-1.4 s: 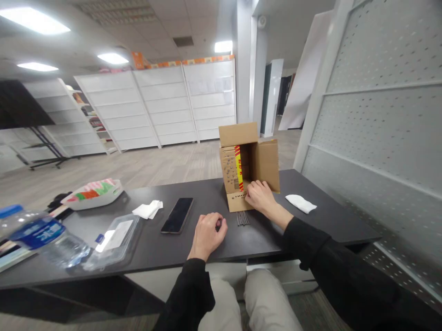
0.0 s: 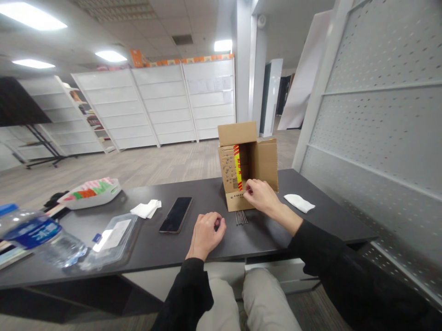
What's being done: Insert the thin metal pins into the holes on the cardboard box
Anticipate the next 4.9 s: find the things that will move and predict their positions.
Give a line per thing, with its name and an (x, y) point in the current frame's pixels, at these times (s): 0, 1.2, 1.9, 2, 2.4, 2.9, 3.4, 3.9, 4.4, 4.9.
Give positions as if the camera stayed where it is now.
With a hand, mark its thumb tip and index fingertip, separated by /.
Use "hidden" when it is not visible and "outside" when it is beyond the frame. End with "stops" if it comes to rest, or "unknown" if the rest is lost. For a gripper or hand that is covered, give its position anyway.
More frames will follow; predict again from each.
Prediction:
thin metal pin: (244, 192) (246, 219) stops
right hand: (249, 191)/(247, 192) (251, 223)/(248, 225) (253, 211)/(250, 211) (254, 205)/(251, 204) (252, 194)/(250, 193) stops

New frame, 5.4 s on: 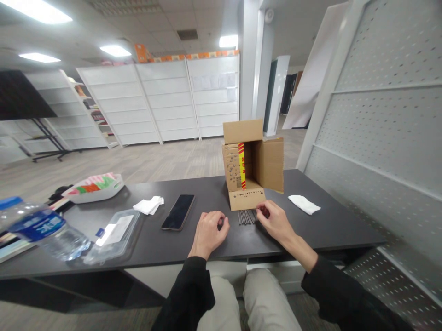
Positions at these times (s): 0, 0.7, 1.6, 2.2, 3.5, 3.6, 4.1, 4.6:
right hand: (259, 211)/(257, 212) (255, 219)/(252, 220) (242, 226)/(235, 216) (239, 217)/(236, 217) (238, 195)/(236, 196) (239, 195)/(237, 197) (242, 209)/(240, 209) (243, 225)/(239, 219)

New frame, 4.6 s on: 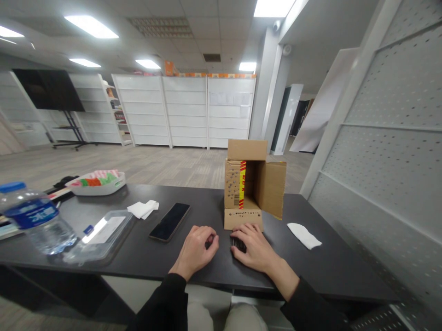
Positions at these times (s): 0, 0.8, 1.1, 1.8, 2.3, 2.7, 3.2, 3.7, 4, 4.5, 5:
thin metal pin: hidden hidden hidden hidden hidden hidden hidden hidden (235, 225) (237, 211) (236, 211)
right hand: (234, 248)/(231, 240) (240, 218)/(235, 221) (245, 207)/(239, 208) (238, 213)/(236, 211) (239, 227)/(237, 225) (236, 248)/(233, 236) (237, 248)/(232, 236) (235, 242)/(233, 238) (237, 225)/(236, 230) (242, 209)/(238, 210) (240, 212)/(239, 211)

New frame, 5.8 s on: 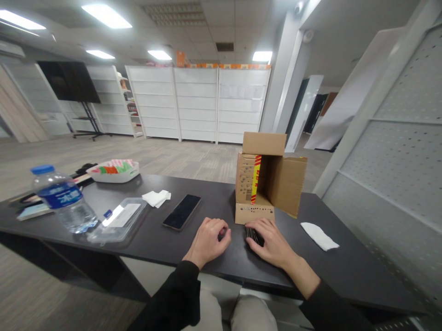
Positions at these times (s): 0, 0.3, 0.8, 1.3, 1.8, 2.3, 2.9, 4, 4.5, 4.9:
thin metal pin: hidden hidden (246, 225) (254, 206) (251, 205) hidden hidden hidden hidden hidden
right hand: (250, 239)/(246, 230) (249, 243)/(244, 234) (250, 226)/(246, 229) (259, 204)/(255, 205) (254, 207)/(253, 204) (256, 215)/(252, 213) (250, 242)/(246, 234) (260, 215)/(254, 215) (262, 207)/(256, 206) (257, 208)/(254, 206)

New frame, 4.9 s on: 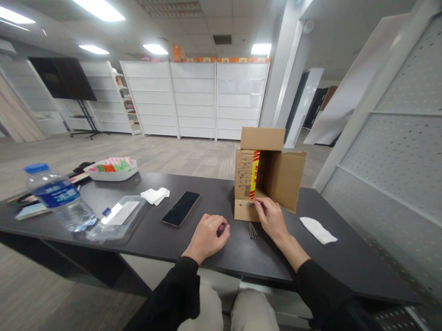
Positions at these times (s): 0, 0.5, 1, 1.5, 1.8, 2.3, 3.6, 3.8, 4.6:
thin metal pin: hidden hidden hidden hidden hidden (250, 217) (254, 202) (254, 202) (253, 205)
right hand: (256, 204)/(253, 202) (254, 205)/(253, 205) (257, 209)/(254, 207) (254, 235)/(249, 227) (252, 236)/(247, 229) (253, 218)/(251, 224) (260, 198)/(256, 199) (259, 199)/(254, 200) (256, 207)/(254, 207)

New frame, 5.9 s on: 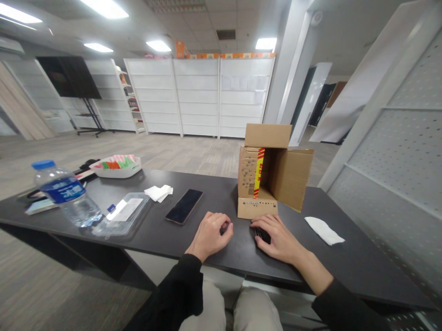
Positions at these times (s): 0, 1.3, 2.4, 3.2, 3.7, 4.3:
right hand: (258, 237)/(251, 230) (268, 197)/(263, 198) (264, 206)/(261, 204) (264, 212)/(259, 209) (263, 237)/(253, 227) (259, 233)/(254, 228)

